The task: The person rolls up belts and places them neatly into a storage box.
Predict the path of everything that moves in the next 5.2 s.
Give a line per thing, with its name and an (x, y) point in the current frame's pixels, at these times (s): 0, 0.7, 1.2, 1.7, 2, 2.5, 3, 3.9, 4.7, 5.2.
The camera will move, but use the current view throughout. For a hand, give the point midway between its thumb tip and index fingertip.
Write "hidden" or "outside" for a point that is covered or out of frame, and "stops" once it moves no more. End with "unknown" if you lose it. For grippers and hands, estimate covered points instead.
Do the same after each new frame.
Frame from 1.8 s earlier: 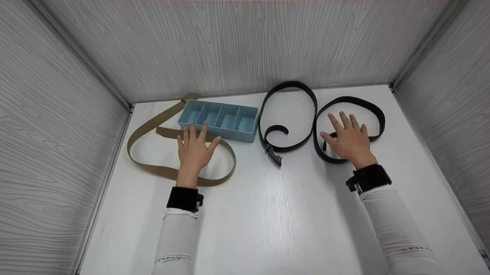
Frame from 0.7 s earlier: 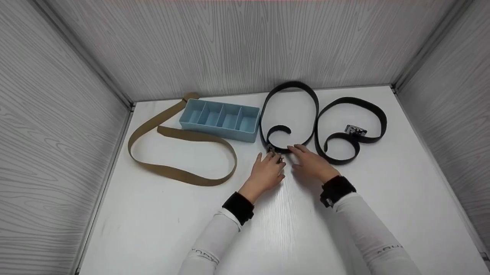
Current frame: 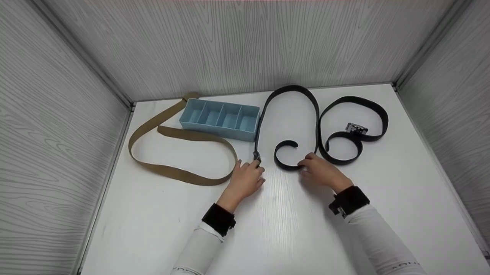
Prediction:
black leather belt with dark metal buckle: (288, 128) (285, 143) (284, 144) stops
left hand: (260, 171) (263, 167) (269, 163) (278, 170) (279, 170) (287, 173) (280, 179) (272, 189) (276, 189) (277, 186)
right hand: (297, 165) (286, 188) (291, 182) (293, 182) (293, 180) (303, 174) (301, 176) (305, 172) (286, 182) (287, 186)

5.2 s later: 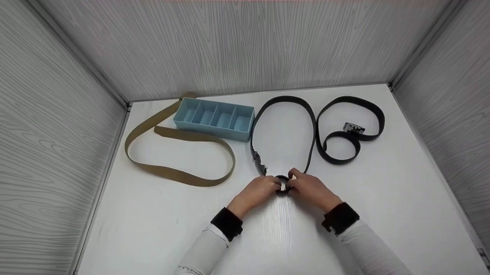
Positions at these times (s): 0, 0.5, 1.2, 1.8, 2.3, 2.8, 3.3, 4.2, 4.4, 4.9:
black leather belt with dark metal buckle: (283, 147) (282, 148) (282, 153) (283, 153) (282, 154) (282, 156) (282, 158) (283, 161) stops

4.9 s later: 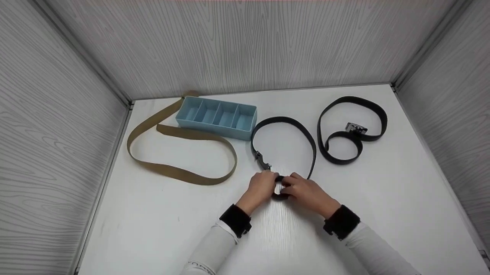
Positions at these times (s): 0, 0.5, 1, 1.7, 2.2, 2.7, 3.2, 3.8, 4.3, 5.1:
black leather belt with dark metal buckle: (283, 162) (282, 163) (283, 165) (284, 169) (288, 171) (290, 171) (290, 170) (289, 170) (280, 166) (281, 165)
left hand: (270, 178) (271, 177) (271, 179) (265, 181) (256, 178) (252, 178) (254, 177) (257, 176) stops
right hand: (282, 191) (284, 190) (285, 193) (286, 191) (311, 180) (316, 174) (313, 173) (277, 190) (269, 182) (275, 186)

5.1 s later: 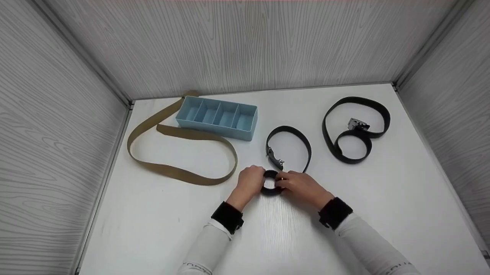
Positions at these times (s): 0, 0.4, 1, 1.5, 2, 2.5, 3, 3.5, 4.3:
black leather belt with dark metal buckle: (282, 165) (282, 166) (283, 168) (282, 169) (282, 170) (281, 171) (281, 172) (281, 172) (278, 178)

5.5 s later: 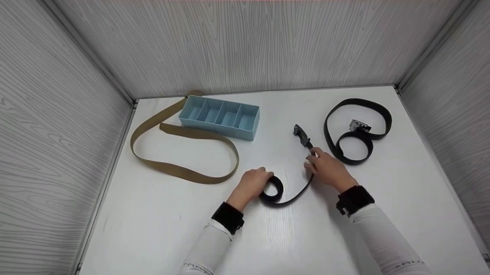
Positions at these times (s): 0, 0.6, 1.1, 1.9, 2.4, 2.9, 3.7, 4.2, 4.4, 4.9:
black leather belt with dark metal buckle: (285, 177) (284, 177) (276, 174) (277, 171) (279, 170) (278, 171) (279, 174) stops
right hand: (304, 160) (285, 190) (277, 181) (279, 184) stops

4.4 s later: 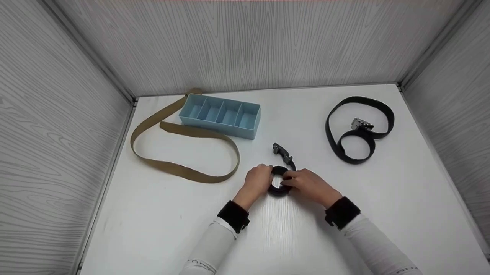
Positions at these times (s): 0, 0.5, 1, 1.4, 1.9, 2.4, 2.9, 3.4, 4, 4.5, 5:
black leather belt with dark metal buckle: (281, 174) (282, 174) (281, 177) (280, 179) (279, 179) (277, 183) (276, 183) (275, 184) (275, 184) (281, 185) (280, 182)
left hand: (266, 170) (266, 171) (268, 168) (270, 167) (264, 171) (262, 171) (265, 170) (266, 186) (269, 188) (273, 181) (275, 176)
right hand: (282, 184) (280, 186) (283, 186) (283, 182) (282, 183) (282, 184) (281, 183) (281, 182) (283, 182) (286, 180) (286, 171)

